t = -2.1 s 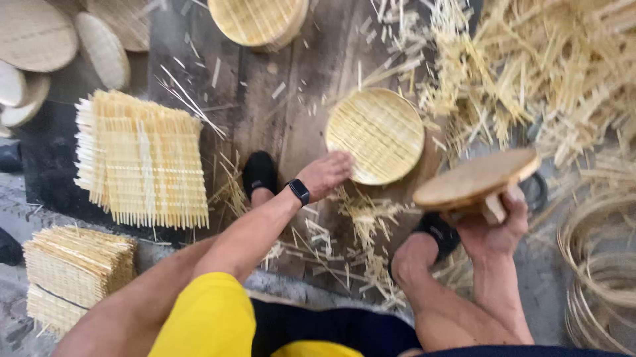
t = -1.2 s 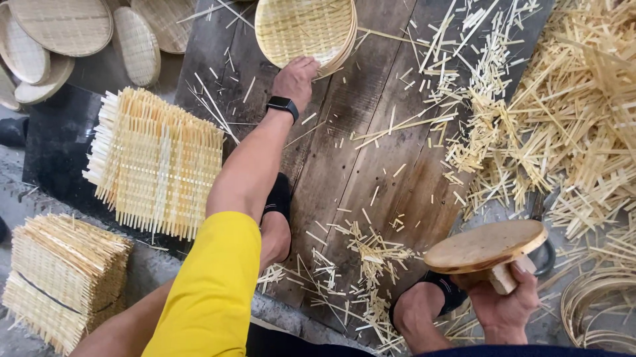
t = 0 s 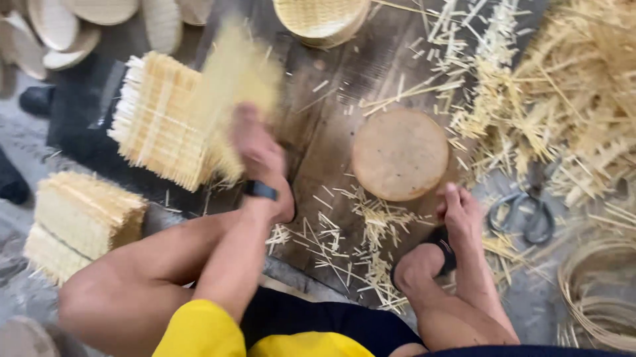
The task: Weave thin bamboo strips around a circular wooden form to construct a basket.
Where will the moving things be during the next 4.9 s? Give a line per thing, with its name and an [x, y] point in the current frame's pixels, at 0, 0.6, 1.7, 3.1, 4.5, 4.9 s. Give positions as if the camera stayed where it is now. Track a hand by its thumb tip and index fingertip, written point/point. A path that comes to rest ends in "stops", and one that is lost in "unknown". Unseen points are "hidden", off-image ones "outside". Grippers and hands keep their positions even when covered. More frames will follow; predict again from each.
woven bamboo mat: [237, 99] [412, 150] [420, 160] stops
thin bamboo hoop: hidden hidden hidden [471, 154] [417, 158] [416, 161]
left hand: [264, 131]/[251, 105] [362, 142]/[347, 128] [402, 147]/[408, 134] [383, 109]/[396, 119] [376, 133]/[372, 130] [373, 139]/[369, 136]
right hand: [451, 187]/[439, 196] [442, 175]/[451, 170] outside/[618, 292] [600, 172]/[545, 171] [467, 168]/[475, 163] [464, 168]/[473, 165]

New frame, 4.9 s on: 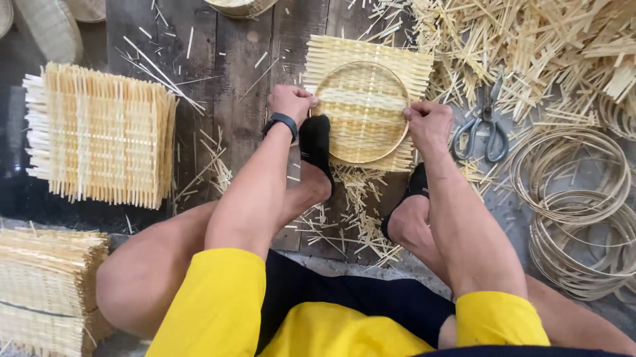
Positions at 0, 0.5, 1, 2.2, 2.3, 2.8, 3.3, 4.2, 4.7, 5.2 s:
round wooden form with handle: hidden hidden hidden [387, 82] [383, 95] [363, 109] [374, 118] [377, 130] [384, 124] [375, 127]
woven bamboo mat: [365, 104] [365, 104] [381, 83] [400, 66] [416, 101] [384, 109] [388, 111] [388, 124] [397, 113] [390, 115]
large metal scissors: [484, 124] [484, 124] [484, 124] [484, 124] [484, 124] [473, 142] [443, 141] [421, 122] [429, 120] [438, 133]
left hand: [315, 100]/[310, 97] [315, 100]/[310, 98] [373, 64]/[374, 62] [389, 79]/[378, 65] [380, 117]/[391, 101] [394, 118]/[342, 86] [386, 137]/[373, 79] [369, 160]/[396, 108] [381, 147]/[386, 91] [362, 147]/[402, 109]
right hand: [406, 108]/[413, 104] [408, 113]/[413, 107] [341, 143]/[340, 111] [562, 135]/[563, 150] [508, 156]/[510, 155] [456, 164]/[474, 158] [441, 154]/[460, 143] [429, 131]/[454, 122] [436, 131]/[453, 121] [441, 133]/[455, 131]

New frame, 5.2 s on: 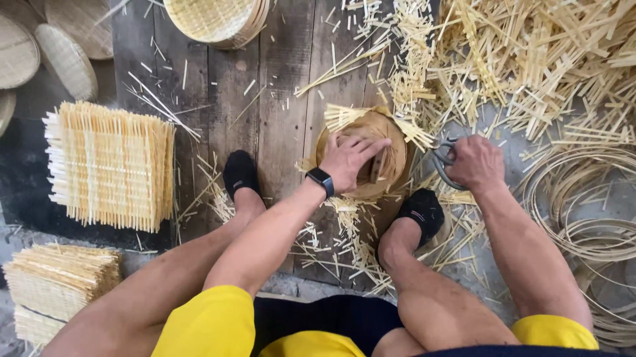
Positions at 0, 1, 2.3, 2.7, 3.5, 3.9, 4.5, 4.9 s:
round wooden form with handle: [364, 154] [370, 154] [368, 154] [366, 151] [371, 156] [373, 157] [376, 148] [371, 141]
large metal scissors: [439, 154] [428, 151] [433, 147] [432, 145] [492, 136] stops
left hand: [353, 174]/[390, 135] [367, 184]/[379, 131] [356, 176]/[395, 146] [358, 182]/[397, 156] [388, 112]/[383, 113] [333, 140]/[329, 139] [346, 173]/[348, 170] [335, 161]/[330, 160]
right hand: [444, 153]/[461, 149] [431, 153]/[458, 140] [452, 155]/[463, 148] [442, 155]/[460, 149] [409, 154]/[412, 157] [412, 171]/[413, 167] [405, 180]/[401, 181] [416, 169]/[422, 157]

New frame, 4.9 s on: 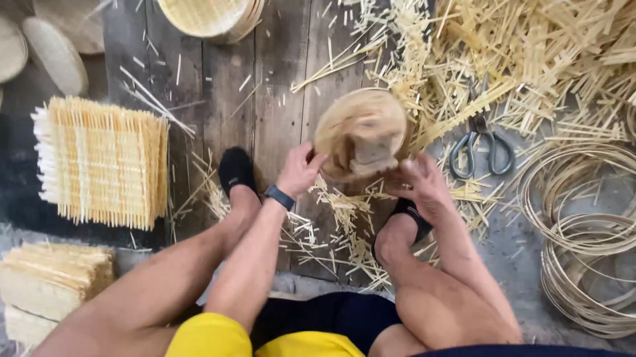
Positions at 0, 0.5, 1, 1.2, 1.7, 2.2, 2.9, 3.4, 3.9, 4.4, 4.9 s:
round wooden form with handle: [362, 135] [385, 143] [459, 166] [446, 161] [437, 169] [434, 164] [359, 139] [344, 134] [342, 127] hidden hidden
woven bamboo mat: hidden [389, 127] [342, 132] [339, 126] outside outside outside stops
woven bamboo mat: [102, 162] [102, 162] [102, 162] [102, 162] [102, 162] [102, 162] [102, 162] [100, 153] [204, 71] [355, 120] [346, 131]
left hand: [326, 156]/[321, 155] [359, 136]/[363, 125] [308, 102]/[301, 99] [371, 168]/[368, 138] [238, 30]/[245, 16] [224, 32]/[238, 15] [324, 127]/[321, 112] [148, 162]/[131, 155] [264, 154]/[267, 147] [301, 123]/[288, 112] [295, 127]/[276, 112]
right hand: [406, 163]/[412, 151] [403, 152]/[396, 140] [508, 181]/[477, 152] [489, 175]/[463, 154] [480, 180]/[458, 161] [475, 174]/[458, 157] [412, 138]/[394, 136] [368, 168]/[359, 177] [415, 135]/[395, 137] [392, 133]/[395, 126] [514, 179]/[548, 168]

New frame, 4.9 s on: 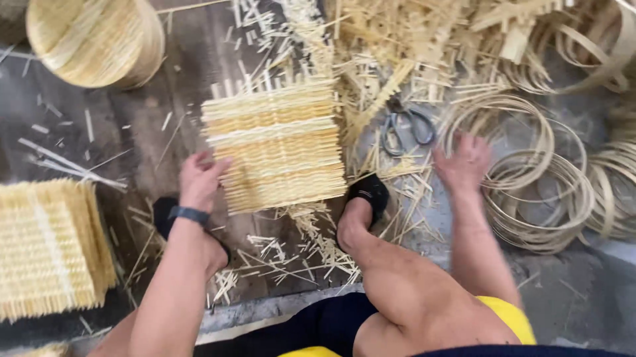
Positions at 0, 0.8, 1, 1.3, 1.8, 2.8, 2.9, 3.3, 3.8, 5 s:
woven bamboo mat: [275, 145] [275, 145] [275, 145] [275, 145] [275, 145] [275, 145] [275, 145] [275, 145] [275, 145] [285, 132]
thin bamboo hoop: [497, 142] [370, 91] [341, 128] [316, 210] [357, 231] [267, 135] [278, 139] [280, 149] [282, 149] [286, 135]
left hand: [228, 161]/[206, 152] [304, 148]/[328, 145] [251, 154]/[276, 139] [247, 158]/[305, 177] [243, 145]/[274, 191] [182, 162]/[193, 143] [206, 159]/[207, 145] [232, 169]/[223, 162] [238, 168]/[231, 163] [263, 104]/[262, 91]
right hand: [434, 153]/[456, 136] [452, 161]/[448, 158] [399, 167]/[391, 152] [301, 200]/[283, 172] [284, 185]/[276, 183] [325, 142]/[320, 135] [326, 136]/[321, 127] [322, 142]/[326, 136] [322, 140]/[327, 134] [267, 198]/[256, 147]

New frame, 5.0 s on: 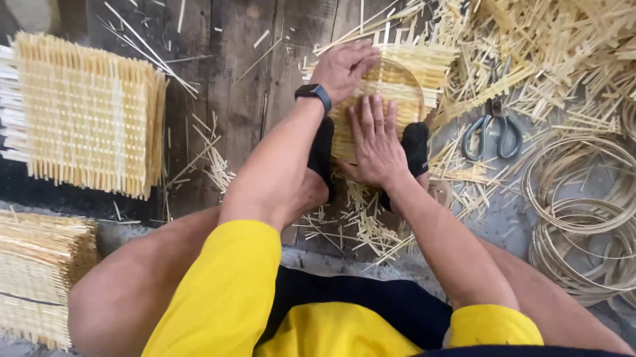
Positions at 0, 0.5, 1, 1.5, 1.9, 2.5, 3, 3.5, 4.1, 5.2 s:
round wooden form with handle: hidden hidden hidden hidden [384, 104] [373, 126] [376, 125] [377, 132] [378, 136] [380, 137]
large metal scissors: [493, 121] [493, 121] [493, 121] [493, 121] [493, 121] [498, 175] [468, 171] [432, 151] [429, 129] [430, 135]
woven bamboo mat: [386, 104] [381, 105] [363, 124] [364, 119] [393, 122] [390, 130] [390, 128] [388, 133] [388, 139] [393, 134]
thin bamboo hoop: [376, 107] [373, 117] [364, 127] [361, 120] hidden hidden hidden hidden hidden hidden
left hand: [376, 66]/[379, 52] [373, 67]/[374, 61] [362, 70]/[366, 73] [364, 76]/[352, 81] [361, 154]/[372, 145] [385, 140]/[349, 88] [383, 152]/[371, 91] [383, 159]/[389, 95] [374, 172]/[398, 112] [398, 165]/[395, 110]
right hand: [339, 163]/[354, 108] [332, 169]/[341, 124] [385, 80]/[390, 85] [454, 83]/[446, 75] [496, 171]/[503, 169] [468, 183]/[466, 180] [459, 171]/[443, 176] [434, 168]/[452, 159] [441, 145]/[458, 138] [432, 141]/[453, 135]

